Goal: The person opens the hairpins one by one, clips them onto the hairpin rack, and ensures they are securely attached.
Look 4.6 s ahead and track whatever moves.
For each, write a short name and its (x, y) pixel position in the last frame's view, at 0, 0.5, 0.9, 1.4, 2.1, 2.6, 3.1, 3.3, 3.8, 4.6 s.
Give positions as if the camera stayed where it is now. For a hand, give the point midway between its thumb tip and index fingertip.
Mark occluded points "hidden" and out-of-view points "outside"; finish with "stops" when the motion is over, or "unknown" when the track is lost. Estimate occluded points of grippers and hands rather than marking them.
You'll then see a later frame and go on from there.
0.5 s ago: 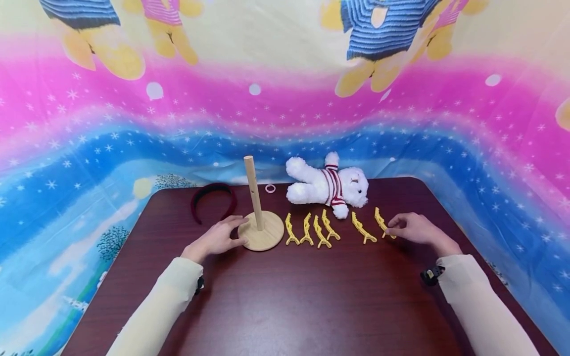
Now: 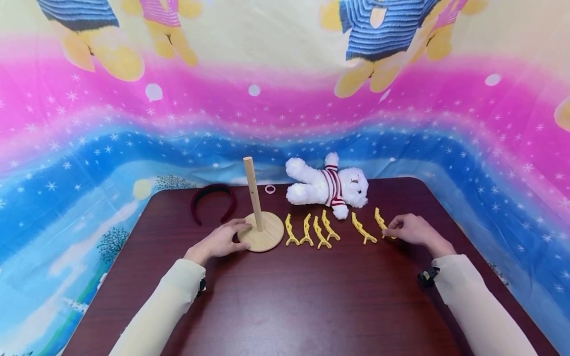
yellow hair clip: (383, 224) (383, 224) (382, 223) (382, 223) (383, 217) (375, 211) (358, 209) (351, 208) (337, 210) (308, 215)
right hand: (389, 233) (390, 237) (391, 237) (395, 239) (398, 225) (389, 219) (375, 218) (369, 217) (352, 218) (327, 222)

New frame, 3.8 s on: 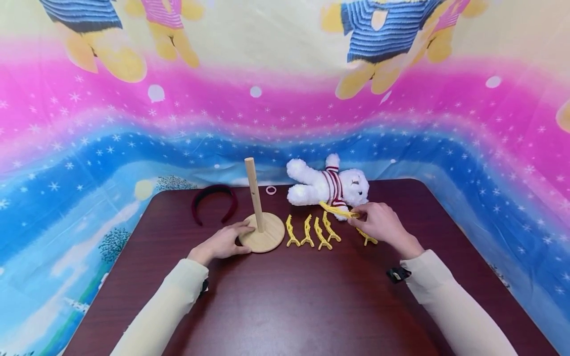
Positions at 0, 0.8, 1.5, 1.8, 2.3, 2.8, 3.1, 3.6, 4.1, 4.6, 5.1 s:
yellow hair clip: (338, 211) (309, 216) (285, 218) (278, 217) (267, 217) stops
right hand: (353, 219) (328, 223) (305, 222) (297, 220) (286, 221) (279, 221) (276, 220) (275, 220) (276, 218) (277, 219) (283, 217)

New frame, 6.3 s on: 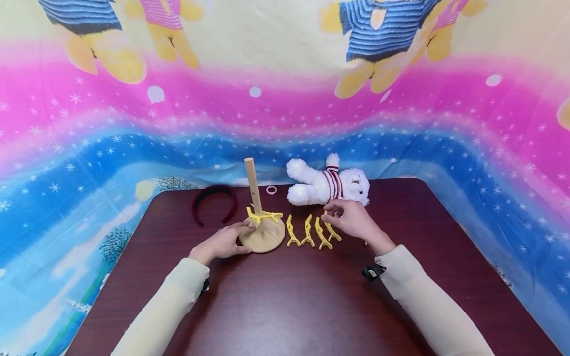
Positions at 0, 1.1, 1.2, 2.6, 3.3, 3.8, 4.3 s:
yellow hair clip: (362, 229) (362, 229) (362, 229) (362, 228) (368, 224) (365, 218) (350, 213)
right hand: (325, 215) (365, 226) (366, 228) (376, 242) (380, 237) (380, 228) (364, 222)

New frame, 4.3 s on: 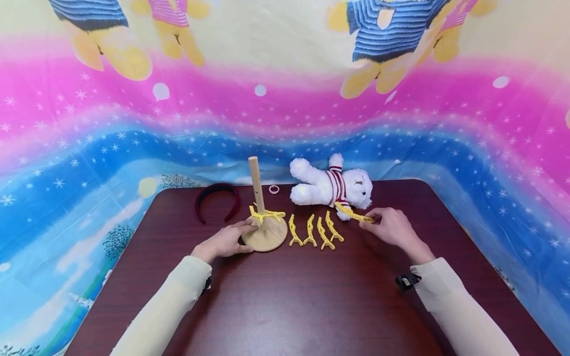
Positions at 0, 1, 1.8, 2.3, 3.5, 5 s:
yellow hair clip: (353, 214) (316, 206) (279, 209) (267, 209) stops
right hand: (367, 223) (333, 215) (300, 215) (285, 214) (279, 209) (289, 207)

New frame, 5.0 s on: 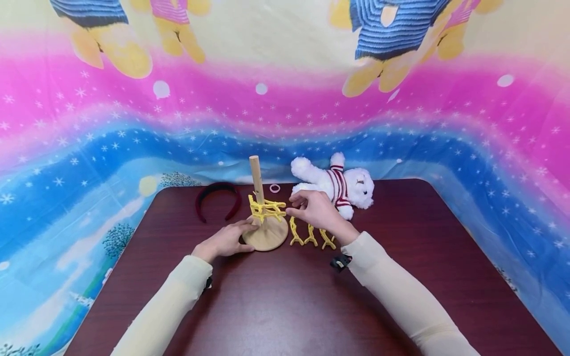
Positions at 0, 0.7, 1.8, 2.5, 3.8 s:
right hand: (290, 207) (312, 210) (335, 225) (339, 235) (350, 238)

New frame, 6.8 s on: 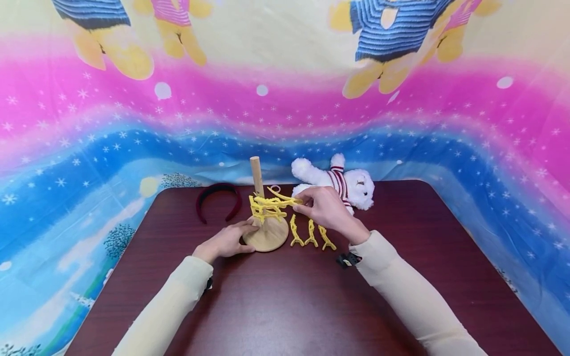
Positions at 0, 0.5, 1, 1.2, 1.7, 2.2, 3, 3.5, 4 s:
yellow hair clip: (277, 200) (266, 200) (262, 199) (261, 199) (265, 197) stops
right hand: (296, 204) (286, 202) (281, 201) (278, 201) (278, 199) (279, 199) (301, 206) (317, 214) (326, 225)

